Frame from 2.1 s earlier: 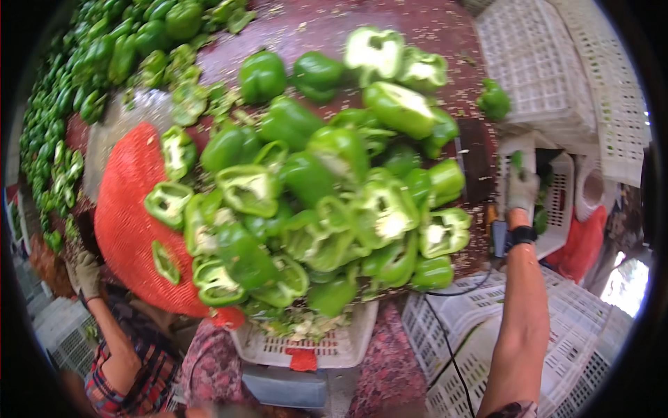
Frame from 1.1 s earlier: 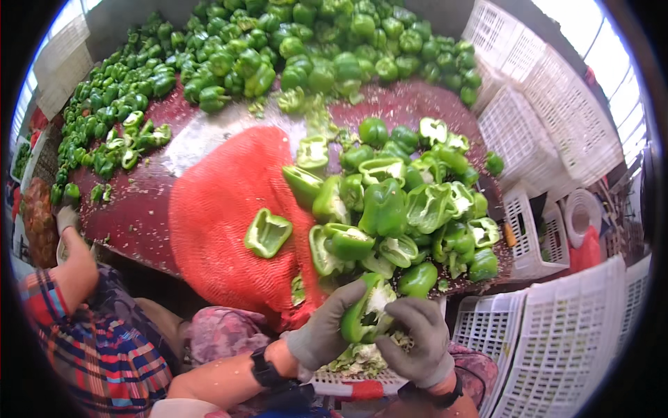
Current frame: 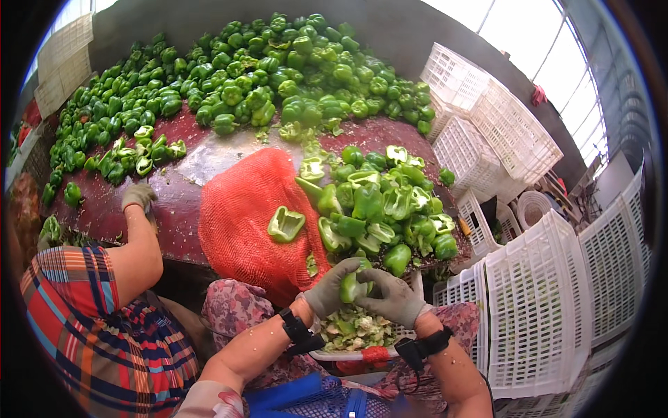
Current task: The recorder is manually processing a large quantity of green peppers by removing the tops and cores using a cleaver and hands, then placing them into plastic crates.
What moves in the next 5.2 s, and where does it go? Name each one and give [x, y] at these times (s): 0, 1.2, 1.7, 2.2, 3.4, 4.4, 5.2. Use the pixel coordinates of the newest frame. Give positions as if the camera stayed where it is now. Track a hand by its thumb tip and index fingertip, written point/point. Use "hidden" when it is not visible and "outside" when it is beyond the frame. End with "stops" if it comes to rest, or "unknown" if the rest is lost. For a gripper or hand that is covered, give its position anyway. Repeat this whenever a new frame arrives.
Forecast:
green pepper half: [355, 282] [366, 293] [368, 278] [388, 277] [606, 250] hidden hidden
green pepper half: [397, 259] [397, 259] [397, 259] [397, 259] [397, 259] [398, 276] [409, 289]
left hand: [355, 272]/[367, 268] [376, 279]/[386, 277] [355, 257]/[377, 254] [378, 283]/[365, 278] [365, 299]/[353, 293] [395, 296]/[397, 277] [379, 298]/[375, 288]
right hand: [358, 303]/[361, 274] [357, 312]/[366, 299] [388, 285]/[374, 278] [393, 292]/[404, 271] [610, 257]/[622, 240] [409, 271]/[395, 264] [429, 269]/[421, 267]

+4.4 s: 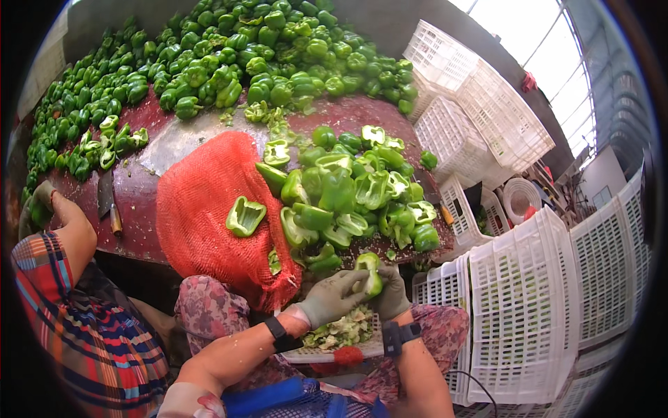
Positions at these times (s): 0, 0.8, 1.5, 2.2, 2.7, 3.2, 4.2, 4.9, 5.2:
green pepper half: [368, 274] [382, 288] [366, 305] hidden hidden hidden hidden hidden hidden
green pepper half: [337, 236] [337, 236] [337, 236] [339, 236] [351, 265] [349, 284] [369, 308] [539, 268] hidden
left hand: [364, 296]/[367, 275] [347, 298]/[343, 288] [358, 308]/[365, 288] [343, 285]/[341, 274] [353, 281]/[352, 259] [347, 299]/[352, 290] [365, 324]/[369, 314] [323, 241]/[328, 214] [312, 236]/[311, 214]
right hand: [381, 268]/[366, 259] [404, 265]/[395, 262] [359, 285]/[370, 269] [355, 238]/[356, 220] [354, 275]/[357, 249] [345, 272]/[343, 260] [370, 273]/[362, 278] [547, 256]/[549, 249] [592, 253]/[603, 247]

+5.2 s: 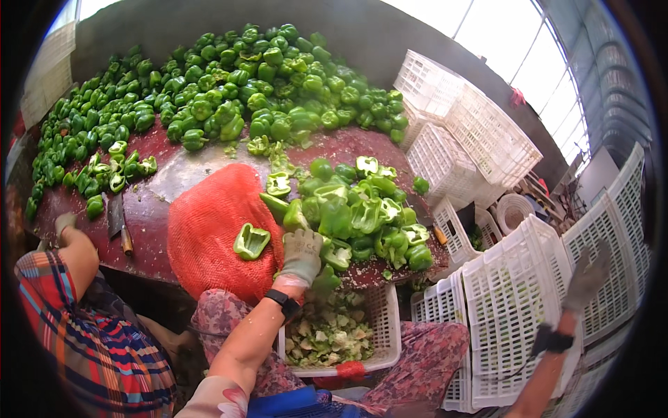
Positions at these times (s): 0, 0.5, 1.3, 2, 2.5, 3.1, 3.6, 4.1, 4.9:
green pepper half: [308, 240] [360, 288] [370, 304] [357, 308] [362, 317] [384, 313] [518, 282] hidden hidden
left hand: [316, 259]/[315, 239] [344, 312]/[361, 291] [364, 322]/[363, 299] [362, 332]/[359, 304] [360, 338]/[366, 316] [363, 320]/[349, 301] [342, 310]/[339, 282] [337, 293]/[329, 277] [329, 273]/[324, 266]
right hand: [584, 251]/[595, 244] [371, 278]/[356, 271] [379, 285]/[364, 280] [358, 286]/[348, 283] [365, 289]/[354, 293] [402, 284]/[391, 291] [529, 267]/[540, 251] [362, 291]/[369, 277] [353, 260]/[360, 246]

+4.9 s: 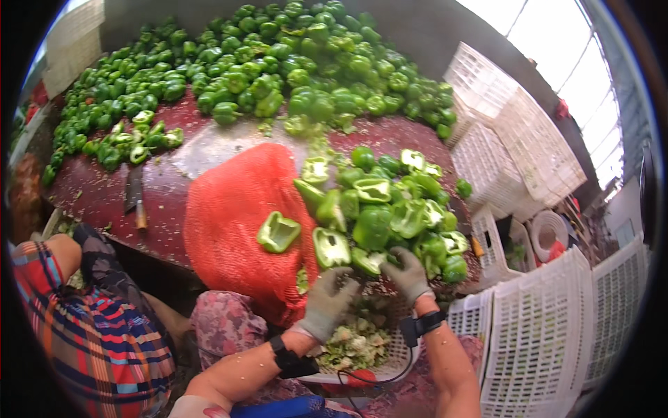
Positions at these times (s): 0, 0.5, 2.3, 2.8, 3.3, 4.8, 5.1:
green pepper half: [368, 261] hidden [411, 334] [578, 318] hidden hidden hidden
green pepper half: [373, 227] [373, 227] [373, 227] [367, 280] [399, 321] [413, 333] [612, 321]
left hand: [357, 282]/[353, 271] [367, 279]/[364, 265] [390, 332]/[383, 315] [370, 307]/[366, 296] [368, 326]/[386, 322] [390, 337]/[395, 311] [394, 335]/[402, 312]
right hand: [383, 266]/[393, 250] [348, 271]/[357, 244] [435, 309]/[417, 304] [560, 306]/[590, 292] [415, 305]/[396, 304] [423, 324]/[445, 297] unknown

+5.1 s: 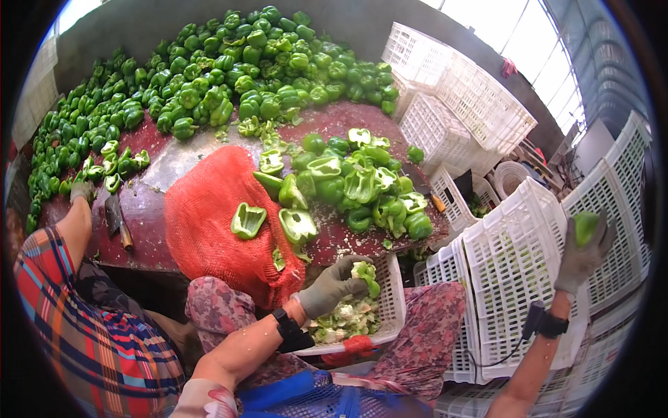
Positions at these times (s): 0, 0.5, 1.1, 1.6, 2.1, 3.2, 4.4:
green pepper half: [297, 226] [297, 226] [297, 226] [308, 238] [351, 275] hidden hidden
hollow green pepper half: [247, 220] [247, 220] [247, 220] [247, 220] [247, 220] [351, 248] hidden
green pepper half: [291, 192] [291, 192] [291, 192] [291, 192] [291, 192] [291, 192] [271, 195]
pepper top with pale core: [365, 276] [353, 270] [536, 254] hidden hidden hidden hidden
left hand: [366, 283]/[369, 263] [359, 279]/[360, 265] [346, 276]/[338, 252] [315, 256]/[309, 239] [351, 291]/[346, 277] [340, 269]/[344, 250] [300, 199]/[296, 191]
right hand: [568, 221]/[597, 209] [358, 272]/[354, 264] [534, 250]/[535, 240] [369, 270]/[373, 252] [365, 259]/[350, 256] [353, 263]/[356, 237] [379, 268]/[386, 246]

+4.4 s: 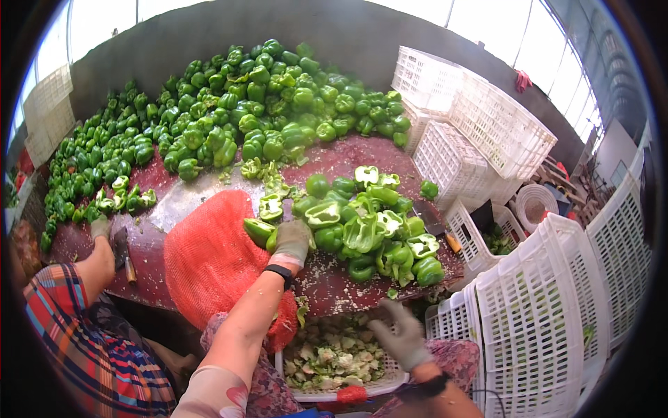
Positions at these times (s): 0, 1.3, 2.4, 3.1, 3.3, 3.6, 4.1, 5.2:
green pepper half: [277, 239] [350, 335] hidden hidden hidden hidden hidden hidden
green pepper half: [282, 246] [282, 246] [289, 244] [328, 284] [326, 289] [331, 300] [334, 328] [595, 313]
left hand: [307, 243]/[304, 234] [359, 358]/[361, 343] [287, 255]/[290, 241] [336, 293]/[333, 282] [328, 306]/[329, 285] [341, 315]/[338, 285] [354, 349]/[358, 317] [348, 347]/[342, 331]
right hand: [379, 323]/[388, 299] [344, 331]/[338, 316] unknown

